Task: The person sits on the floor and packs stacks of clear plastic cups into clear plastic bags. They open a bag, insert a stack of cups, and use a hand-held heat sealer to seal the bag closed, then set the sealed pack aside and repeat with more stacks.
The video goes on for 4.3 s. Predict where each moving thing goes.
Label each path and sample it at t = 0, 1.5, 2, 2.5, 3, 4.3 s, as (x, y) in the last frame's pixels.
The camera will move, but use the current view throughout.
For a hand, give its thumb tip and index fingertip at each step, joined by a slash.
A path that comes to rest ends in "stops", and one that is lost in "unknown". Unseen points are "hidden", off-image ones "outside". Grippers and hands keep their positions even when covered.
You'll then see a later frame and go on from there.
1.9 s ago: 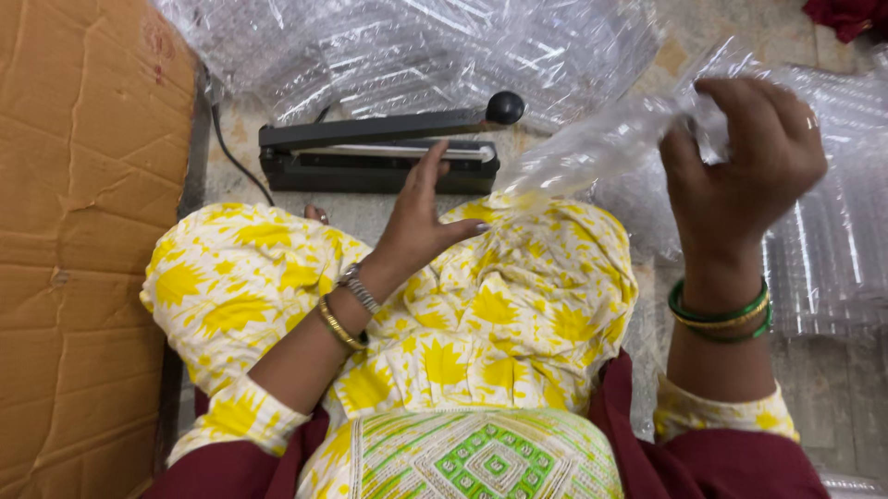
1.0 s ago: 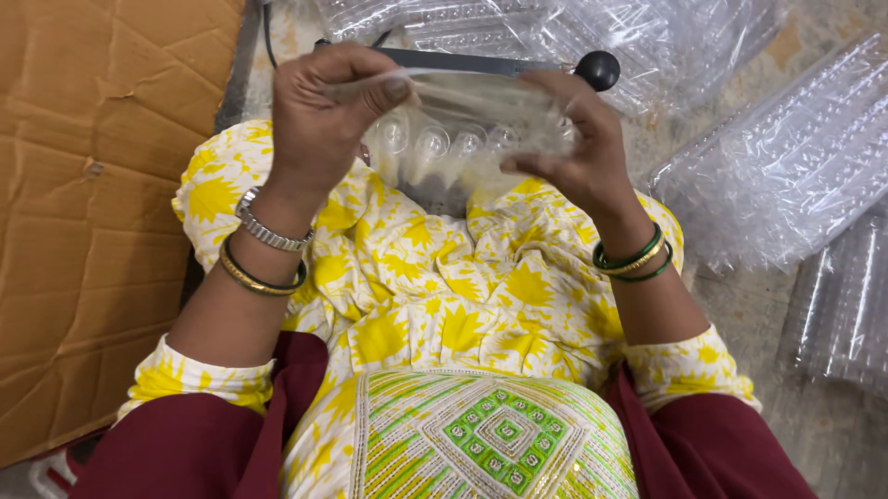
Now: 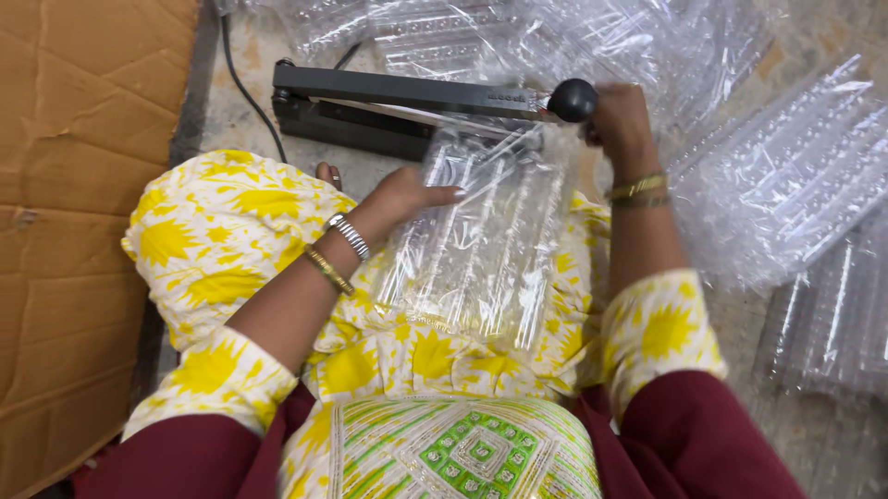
clear bag of plastic cups: (479, 236) (420, 233) (418, 230) (417, 221) hidden hidden
clear bag of plastic cups: (784, 173) (784, 173) (784, 173) (784, 173) (784, 173) (453, 180)
left hand: (457, 197)/(442, 205) (391, 176)/(348, 130) (391, 174)/(346, 126) (366, 158)/(358, 144) (290, 123)/(311, 122) (420, 203)/(395, 151)
right hand: (578, 94)/(578, 108) (510, 48)/(530, 71) (517, 69)/(566, 37) (465, 173)/(469, 137) (733, 127)/outside (531, 188)/(546, 151)

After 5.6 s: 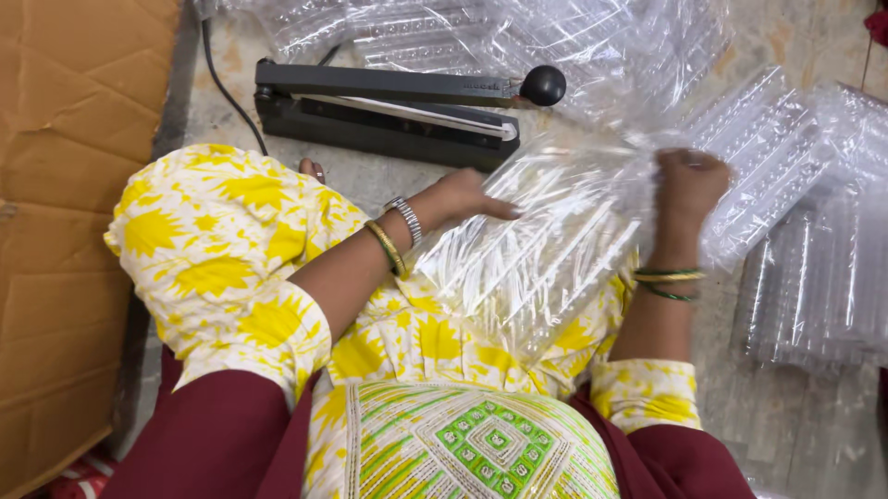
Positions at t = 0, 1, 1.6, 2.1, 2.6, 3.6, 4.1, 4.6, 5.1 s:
clear bag of plastic cups: (534, 249) (413, 231) (414, 252) (410, 254) (409, 229) hidden hidden hidden hidden
clear bag of plastic cups: (742, 159) (742, 159) (742, 159) (742, 159) (742, 159) (742, 159) (742, 159) (702, 165) (478, 173)
left hand: (517, 215)/(490, 211) (380, 212)/(324, 170) (366, 158)/(315, 117) (371, 168)/(322, 128) (379, 173)/(321, 119) (287, 152)/(275, 115) (426, 183)/(411, 144) (453, 201)/(434, 149) (402, 201)/(388, 147)
right hand: (662, 143)/(661, 143) (495, 68)/(495, 86) (493, 48)/(515, 55) (492, 46)/(509, 63) (498, 63)/(547, 28) (633, 149)/(740, 74) (696, 243)/(705, 234) (699, 204)/(712, 183) (545, 161)/(557, 132)

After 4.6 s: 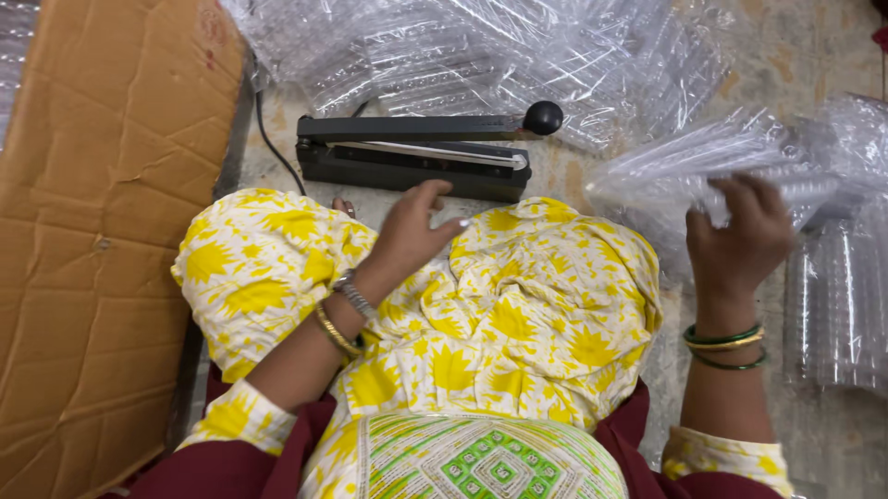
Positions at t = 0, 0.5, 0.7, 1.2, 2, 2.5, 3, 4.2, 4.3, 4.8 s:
clear bag of plastic cups: (708, 177) (491, 199) (464, 208) (432, 177) (512, 272) (435, 246) (428, 261) (431, 262) (430, 262) (422, 246)
left hand: (468, 225)/(448, 181) (422, 227)/(408, 180) (409, 223)/(391, 180) (359, 130)/(348, 123) (486, 227)/(468, 237) (401, 230)/(350, 216) (399, 235)/(340, 209) (399, 208)/(356, 177) (401, 204)/(355, 172) (384, 209)/(361, 171)
right hand: (706, 212)/(715, 190) (545, 179)/(553, 152) (526, 205)/(528, 161) (473, 178)/(483, 155) (583, 152)/(582, 160) (516, 100)/(519, 97) (496, 122)/(500, 134) (492, 98)/(521, 98) (494, 100)/(524, 86) (461, 216)/(502, 165)

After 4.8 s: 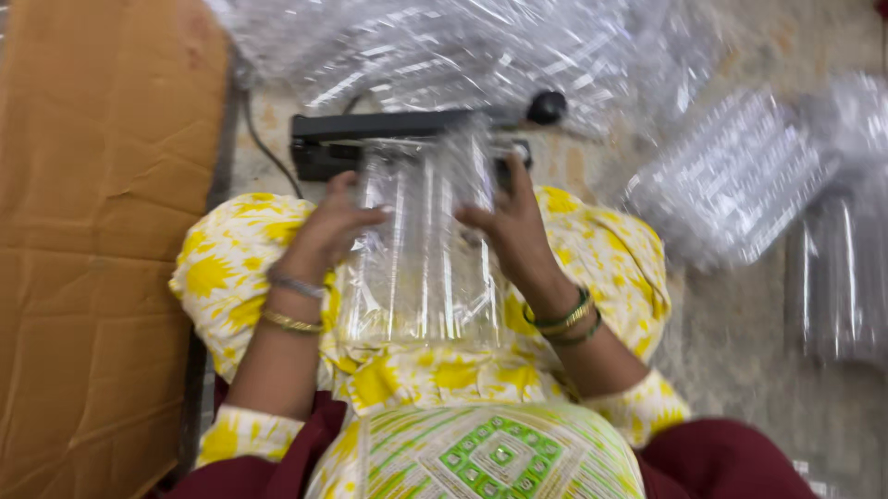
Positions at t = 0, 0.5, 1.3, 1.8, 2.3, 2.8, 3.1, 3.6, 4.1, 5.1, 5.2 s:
clear bag of plastic cups: (728, 177) (728, 177) (641, 171) (449, 186) (449, 185) (420, 168) (598, 218) (489, 253) (427, 245) (432, 249) (432, 252)
left hand: (384, 207)/(357, 169) (294, 171)/(312, 162) (497, 233)/(477, 159) (409, 209)/(388, 172) (404, 189)/(387, 135) (361, 148)/(331, 109) (503, 204)/(494, 177) (462, 230)/(430, 238) (395, 235)/(345, 216) (399, 207)/(357, 173) (400, 208)/(358, 174)

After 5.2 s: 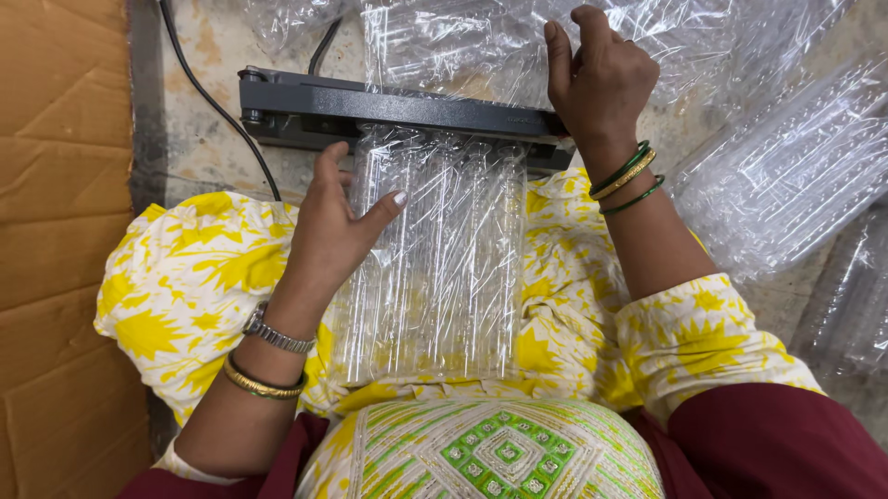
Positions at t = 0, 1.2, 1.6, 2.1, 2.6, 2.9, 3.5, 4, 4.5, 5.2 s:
black heat sealer: (407, 118) (423, 133) (423, 133) (423, 133) (423, 133) (423, 133) (423, 133) (423, 133) (423, 133) (408, 111)
clear bag of plastic cups: (784, 173) (784, 173) (784, 173) (816, 205) (550, 231) (479, 211) (447, 239) (677, 295) (488, 237) (436, 233)
left hand: (397, 202)/(340, 145) (223, 180)/(264, 162) (336, 179)/(356, 161) (452, 211)/(443, 185) (480, 254)/(453, 194) (420, 242)/(391, 191) (315, 241)/(294, 208) (573, 284)/(574, 223) (464, 234)/(441, 225) (409, 233)/(360, 211)

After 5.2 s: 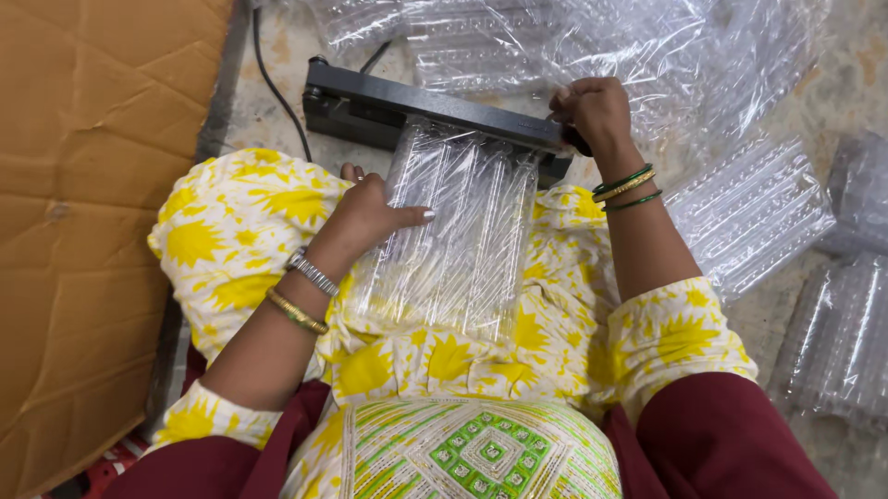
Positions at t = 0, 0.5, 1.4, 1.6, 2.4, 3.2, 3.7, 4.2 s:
clear bag of plastic cups: (746, 215) (746, 215) (746, 215) (746, 215) (746, 215) (746, 215) (759, 226) (551, 191)
left hand: (425, 219)/(384, 199) (426, 196)/(384, 154) (431, 184)/(393, 146) (426, 185)/(387, 144) (330, 149)/(342, 144) (419, 174)/(416, 167) (453, 206)/(439, 175) (473, 216)/(464, 157)
right hand: (559, 88)/(556, 103) (559, 85)/(580, 90) (608, 64)/(632, 59) (604, 155)/(595, 143) unknown

